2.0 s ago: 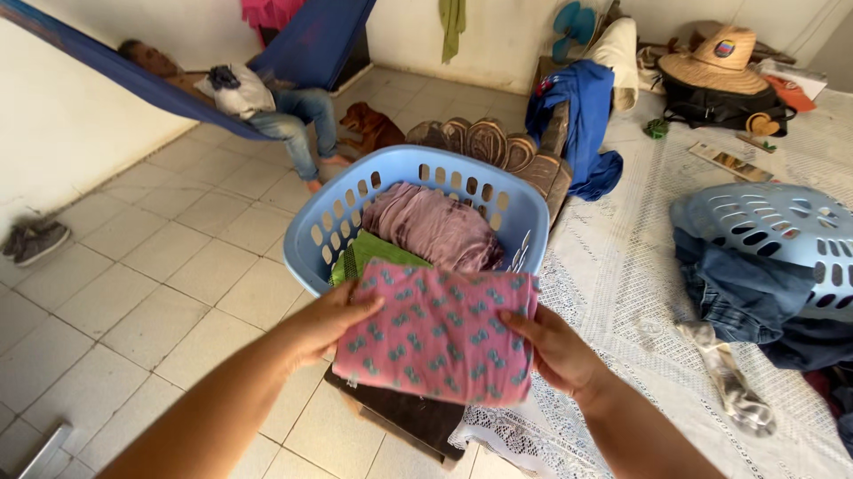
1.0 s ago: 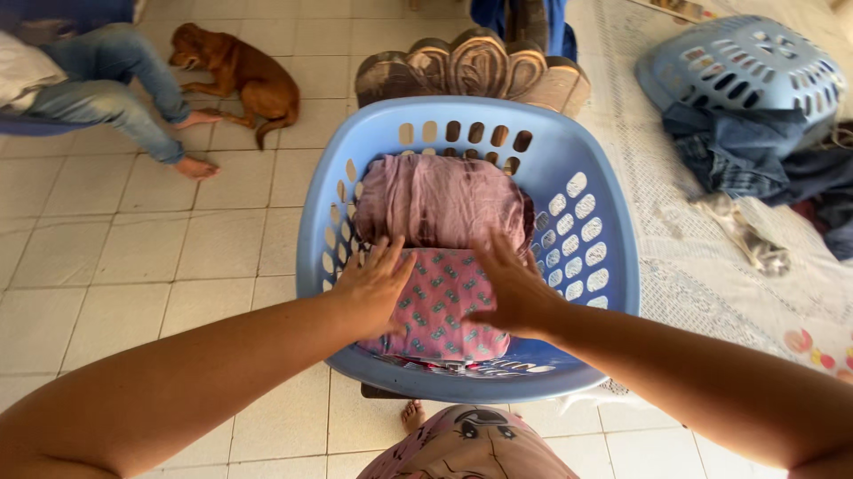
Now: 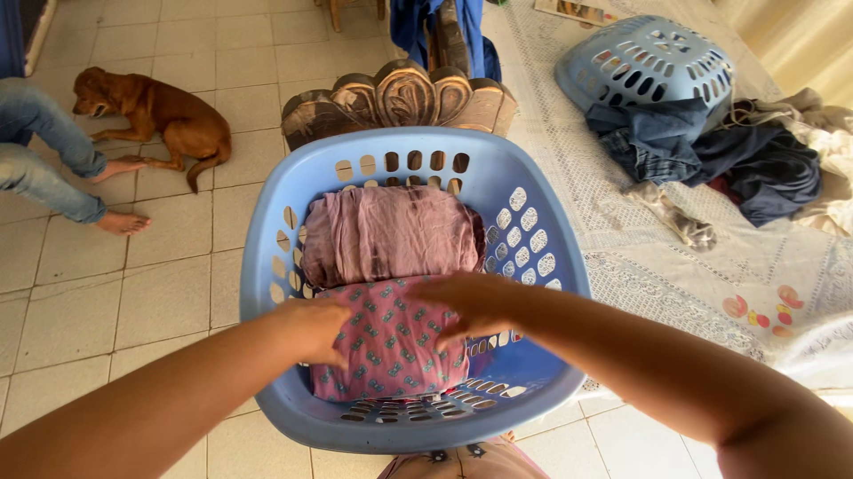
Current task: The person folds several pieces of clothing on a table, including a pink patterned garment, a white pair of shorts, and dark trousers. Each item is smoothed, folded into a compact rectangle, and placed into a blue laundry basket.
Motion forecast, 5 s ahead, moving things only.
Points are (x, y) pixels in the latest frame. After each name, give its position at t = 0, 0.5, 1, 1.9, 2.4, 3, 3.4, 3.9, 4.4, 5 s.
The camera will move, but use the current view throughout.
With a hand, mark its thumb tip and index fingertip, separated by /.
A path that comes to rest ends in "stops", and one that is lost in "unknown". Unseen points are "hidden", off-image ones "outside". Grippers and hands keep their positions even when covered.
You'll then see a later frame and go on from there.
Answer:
white shorts: (816, 153) (816, 153) (816, 153) (816, 153) (816, 153) (816, 153) (816, 153) (807, 154) (799, 159) (810, 230)
dark navy trousers: (760, 166) (760, 166) (760, 166) (760, 166) (760, 166) (788, 149) (814, 172) (808, 131) (782, 107) (782, 107)
left hand: (339, 372)/(341, 313) (586, 391)/(581, 364) outside (833, 292)/(817, 280) (740, 219)/(735, 206) (772, 178)/(766, 151) (780, 223)/(772, 175) (726, 138)/(724, 131) (732, 158)/(729, 109) (785, 230)/(759, 208)
right hand: (433, 354)/(397, 290) (664, 358)/(662, 324) outside outside (832, 208)/(828, 183) (781, 198)/(774, 186) (810, 231)/(800, 220) (814, 149)/(847, 117) outside/(852, 162) outside

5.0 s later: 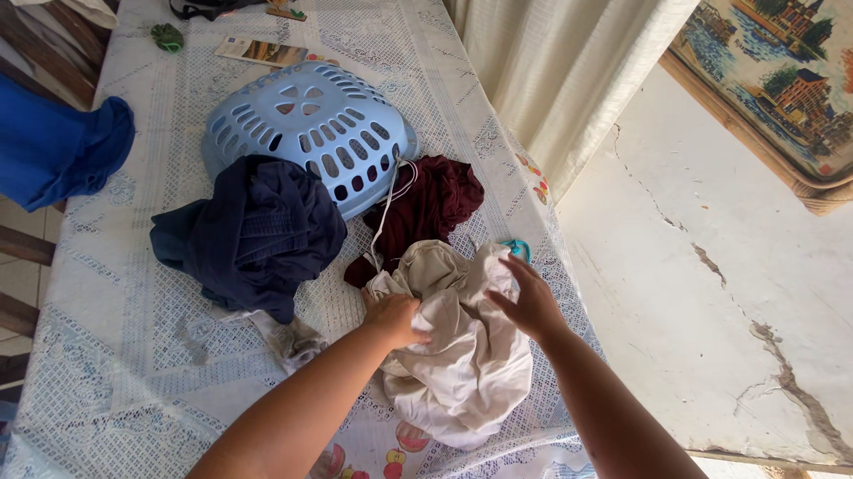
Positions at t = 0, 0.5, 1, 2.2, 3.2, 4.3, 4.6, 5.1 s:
white shorts: (450, 339) (417, 362) (410, 380) (332, 363) (355, 337) (348, 349) (337, 370) (332, 371)
left hand: (427, 339)/(413, 305) (323, 382)/(328, 359) (301, 370)/(287, 364) (176, 309)/(156, 284) (210, 291)/(198, 278) (345, 347)/(341, 337) (353, 343)/(357, 342) (351, 352)/(351, 345)
right hand: (485, 295)/(501, 258) (499, 401)/(506, 389) (448, 272)/(466, 245) (481, 373)/(495, 360) (478, 265)/(487, 264) (409, 408)/(402, 406) (367, 364)/(358, 354) (355, 356)/(346, 344)

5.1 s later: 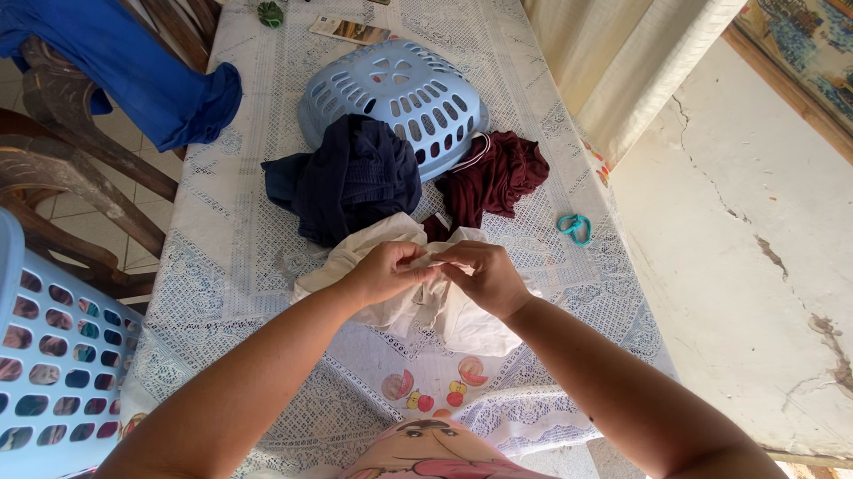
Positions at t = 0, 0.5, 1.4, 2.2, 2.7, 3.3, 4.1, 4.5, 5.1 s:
white shorts: (416, 286) (420, 286) (431, 291) (424, 243) (421, 193) (471, 183) (429, 181) (269, 127) (133, 170)
grey and white sock: hidden hidden hidden hidden (399, 336) (399, 336) hidden hidden (377, 268)
left hand: (432, 274)/(428, 271) (428, 245)/(431, 254) (362, 288)/(365, 257) (260, 143)/(250, 128) outside outside outside/(439, 3) outside outside
right hand: (443, 268)/(436, 257) (441, 245)/(435, 238) (509, 307)/(510, 281) (603, 218)/(580, 209) (731, 192)/(670, 105) outside outside (444, 173)/(446, 166) (412, 279)/(412, 278)

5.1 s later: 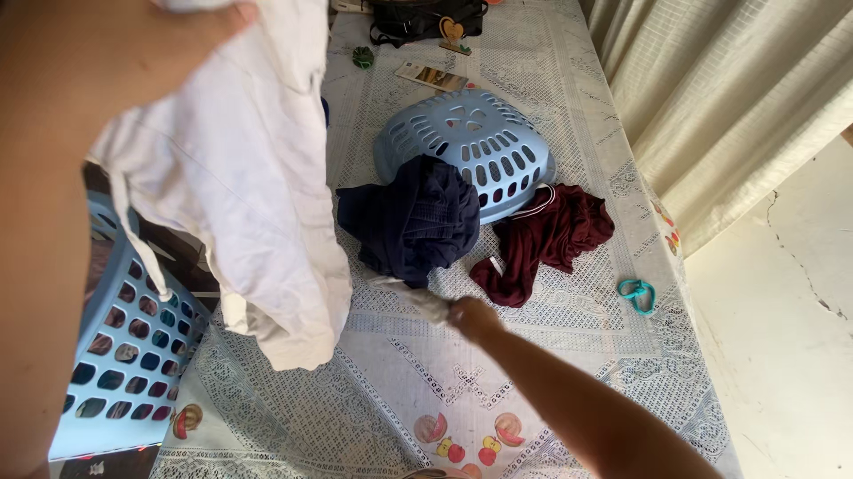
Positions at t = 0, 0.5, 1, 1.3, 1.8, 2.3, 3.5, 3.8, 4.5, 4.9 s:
white shorts: (247, 186) (432, 237) (389, 278) (431, 345) (417, 382) (429, 386) (420, 378) (414, 378) (411, 382) (402, 386)
grey and white sock: (420, 301) (509, 242) stops
left hand: (239, 47)/(191, 2) (537, 121)/(528, 61) (295, 141)/(289, 145) (262, 341)/(263, 331) (316, 368)/(296, 336) (367, 409)/(344, 363) (383, 441)/(390, 432) (383, 419)/(383, 413) (377, 429)/(376, 425) (405, 475)/(424, 430)
right hand: (453, 317)/(453, 316) (481, 272)/(473, 199) (543, 334)/(544, 317) (639, 355)/(622, 338) (484, 343)/(483, 304) (520, 377)/(541, 336) (462, 455)/(456, 436) (471, 418)/(473, 411) (422, 460)/(428, 460) outside

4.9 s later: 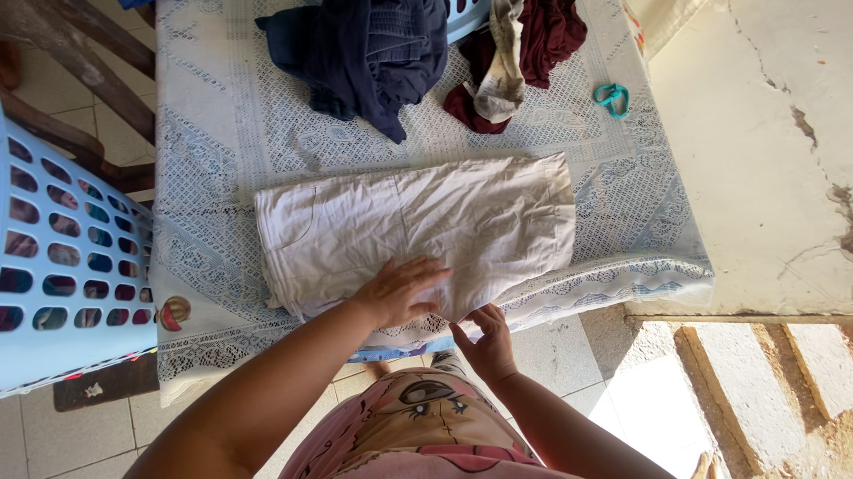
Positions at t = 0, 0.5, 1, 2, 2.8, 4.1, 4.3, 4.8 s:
left hand: (438, 312)/(446, 272) (434, 336)/(454, 274) (407, 329)/(427, 264) (448, 316)/(450, 317) (441, 336)/(456, 331) (435, 280)/(417, 275) (408, 312)/(407, 291) (375, 293)/(374, 284)
right hand: (454, 328)/(460, 320) (445, 319)/(454, 310) (466, 327)/(468, 321) (566, 246)/(568, 249) (564, 255)/(575, 252) (505, 274)/(497, 264) (525, 270)/(519, 257) (543, 247)/(537, 239)

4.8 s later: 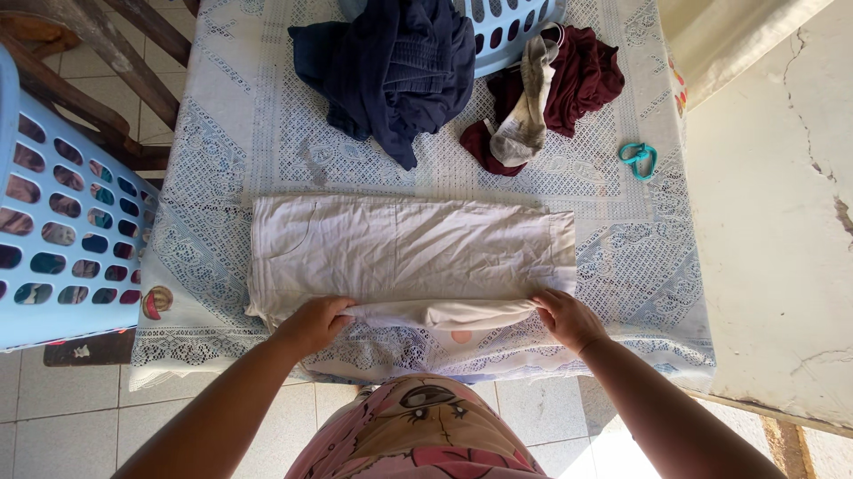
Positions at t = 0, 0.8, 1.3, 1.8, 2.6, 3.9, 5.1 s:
white shorts: (413, 261) (410, 256) (414, 256) (417, 255) (411, 257) (391, 256) (446, 259)
left hand: (351, 318)/(354, 308) (349, 304)/(342, 291) (328, 318)/(320, 301) (326, 330)/(313, 298) (284, 274)/(269, 272) (276, 251)/(285, 264) (435, 192)/(436, 171)
right hand: (534, 306)/(530, 296) (512, 312)/(513, 293) (527, 296)/(530, 290) (486, 285)/(473, 246) (379, 322)/(396, 273) (239, 297)/(274, 246) (434, 301)/(458, 289)

